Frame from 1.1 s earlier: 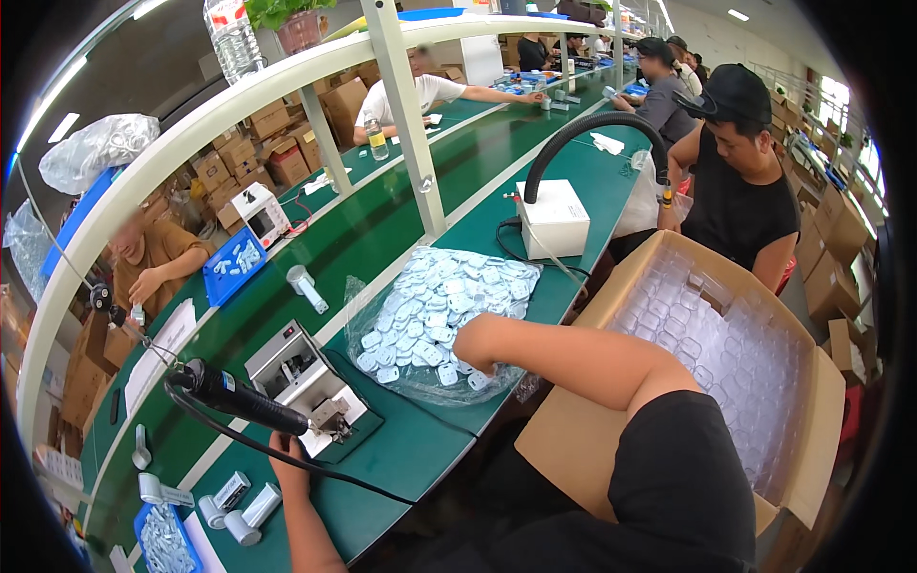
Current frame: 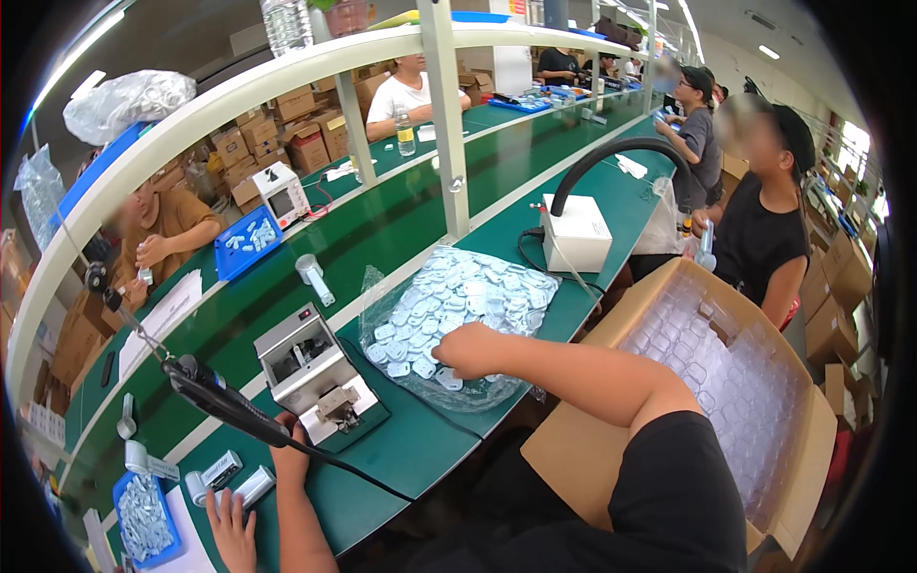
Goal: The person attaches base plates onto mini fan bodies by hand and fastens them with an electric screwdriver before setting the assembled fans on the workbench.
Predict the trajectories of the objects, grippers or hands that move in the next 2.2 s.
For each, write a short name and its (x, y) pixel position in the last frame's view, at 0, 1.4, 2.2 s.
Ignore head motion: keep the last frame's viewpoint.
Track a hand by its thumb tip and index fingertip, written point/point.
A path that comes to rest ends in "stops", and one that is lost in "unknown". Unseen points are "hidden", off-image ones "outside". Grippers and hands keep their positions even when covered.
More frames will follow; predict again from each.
right hand: (463, 366)/(452, 360) (457, 372)/(450, 369) (454, 389)/(448, 379)

